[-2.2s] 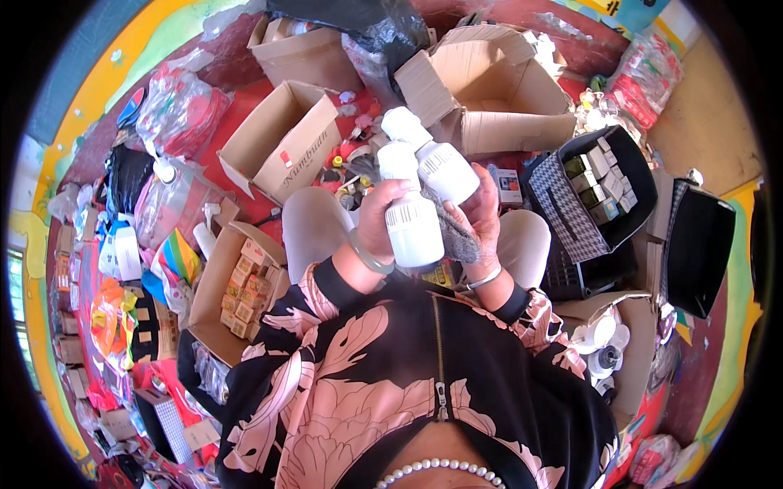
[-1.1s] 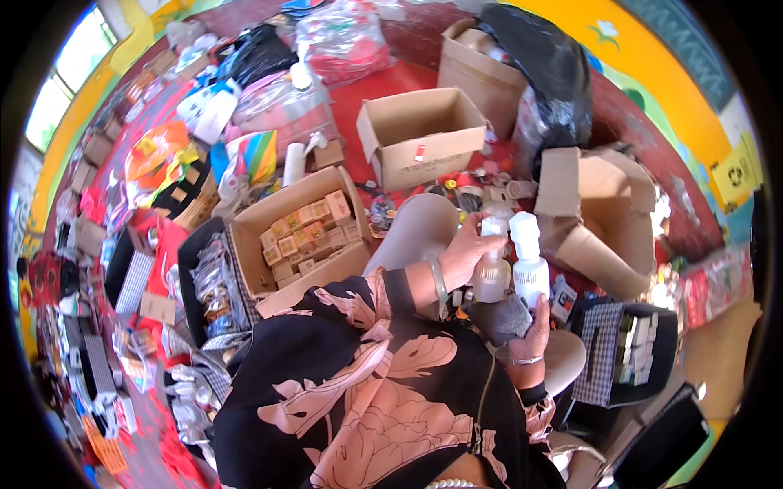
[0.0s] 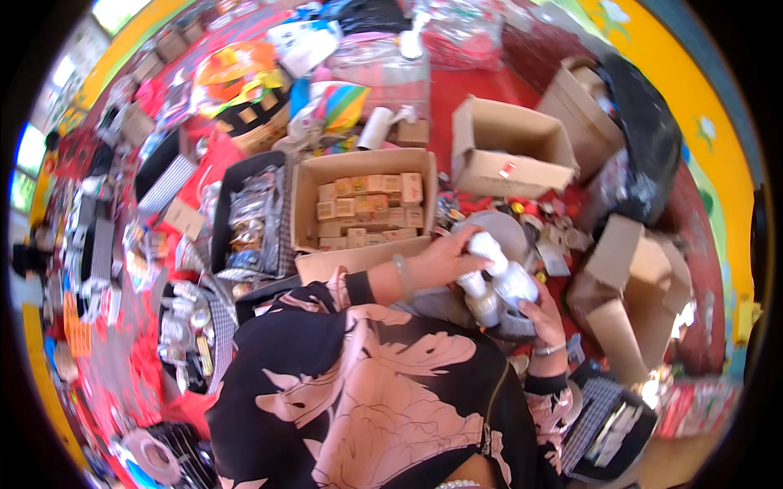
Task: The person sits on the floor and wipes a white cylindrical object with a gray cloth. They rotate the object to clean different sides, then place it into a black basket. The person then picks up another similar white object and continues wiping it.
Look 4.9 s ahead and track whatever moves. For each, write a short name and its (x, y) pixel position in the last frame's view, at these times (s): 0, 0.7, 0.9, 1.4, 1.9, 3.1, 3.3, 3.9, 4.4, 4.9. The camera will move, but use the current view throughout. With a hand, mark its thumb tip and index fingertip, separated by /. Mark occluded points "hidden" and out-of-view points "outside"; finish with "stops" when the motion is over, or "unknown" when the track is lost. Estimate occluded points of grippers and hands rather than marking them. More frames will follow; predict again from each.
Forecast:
white LED bulb: (480, 300) (539, 264) (582, 305) (609, 351) (598, 417) outside outside stops
white LED bulb: (508, 276) (618, 316) (619, 365) (628, 423) (598, 483) outside outside outside hidden hidden
gray cloth: (514, 325) (517, 357) (529, 362) (546, 416) (530, 460) outside outside hidden hidden outside
left hand: (488, 264)/(487, 233) (563, 302)/(580, 273) (564, 342)/(590, 339) (565, 400)/(592, 409) (552, 447)/(569, 461) (528, 284)/(539, 285) (521, 279)/(531, 277) (517, 277)/(521, 276) (524, 284)/(526, 282) (526, 294)/(529, 292)
right hand: (520, 303)/(521, 275) (553, 339)/(528, 321) (583, 361)/(575, 337) (594, 418)/(599, 385) (572, 466)/(583, 438) outside outside outside outside outside

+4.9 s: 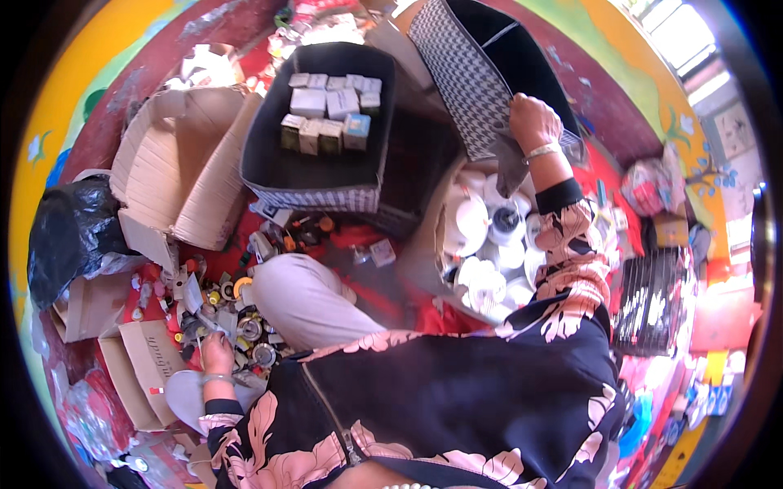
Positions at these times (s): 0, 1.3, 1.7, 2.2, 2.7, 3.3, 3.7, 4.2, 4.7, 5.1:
gray cloth: (509, 164) (491, 294) (457, 287) (487, 354) (524, 276) (482, 306) (239, 365) (256, 367) (247, 345) (237, 348)
black houndstooth fabric basket: (492, 79) (529, 239) (535, 227) (531, 226) (523, 203) (503, 218) (488, 176) stops
left hand: (224, 340)/(222, 335) (245, 320)/(243, 313) (245, 329)/(244, 324) (247, 329)/(247, 324) (247, 345)/(246, 343) (258, 376)/(255, 378) (251, 387)/(226, 365) (255, 374)/(238, 360) (234, 323)/(225, 337) (245, 305)/(233, 305)
right hand: (516, 104)/(519, 110) (454, 269)/(454, 272) (482, 235)/(492, 227) (537, 296)/(496, 302) (547, 259)/(533, 262) (508, 261)/(484, 258) (206, 328)/(196, 313) (269, 374)/(270, 363) (254, 339)/(239, 339) (242, 332)/(230, 343)

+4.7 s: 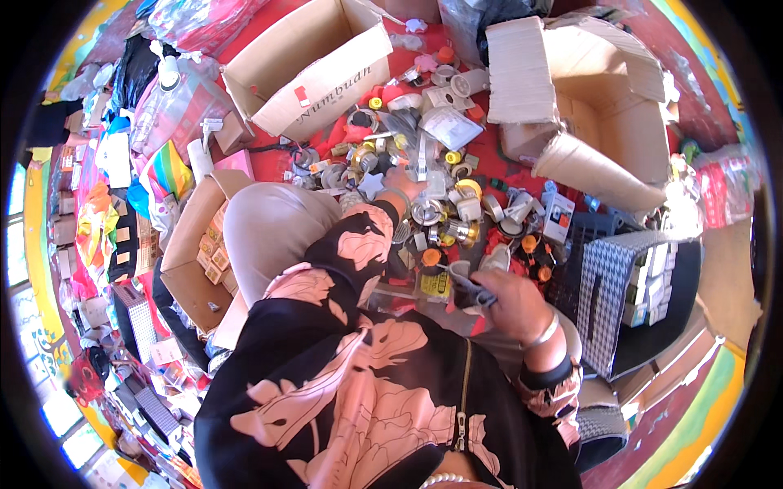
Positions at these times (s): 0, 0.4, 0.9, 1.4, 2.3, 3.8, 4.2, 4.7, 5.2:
gray cloth: (471, 291) (466, 279) (463, 281) (476, 275) (471, 265) (473, 275) (477, 273) (481, 263) (480, 254)
clear plastic bag: (423, 156) (438, 161) (475, 191) (433, 191) hidden (401, 219) (401, 219) (401, 219) hidden
flat white plastic packet: (450, 127) (450, 127) (450, 127) (450, 127) (454, 124) (425, 148) (411, 114) (361, 77) (173, 173)
left hand: (428, 187)/(400, 169) (452, 199)/(447, 180) (458, 210)/(455, 205) (422, 183)/(419, 180) (454, 144)/(456, 123) (406, 132)/(404, 144) (404, 109)/(400, 106) (356, 78)/(352, 77) (195, 157)/(189, 155)
right hand: (484, 303)/(477, 279) (489, 287)/(469, 268) (478, 290)/(468, 272) (499, 280)/(474, 259) (482, 288)/(464, 263) (477, 262)/(475, 256) (467, 245)/(469, 241) (478, 233)/(481, 226) (477, 232)/(481, 223)

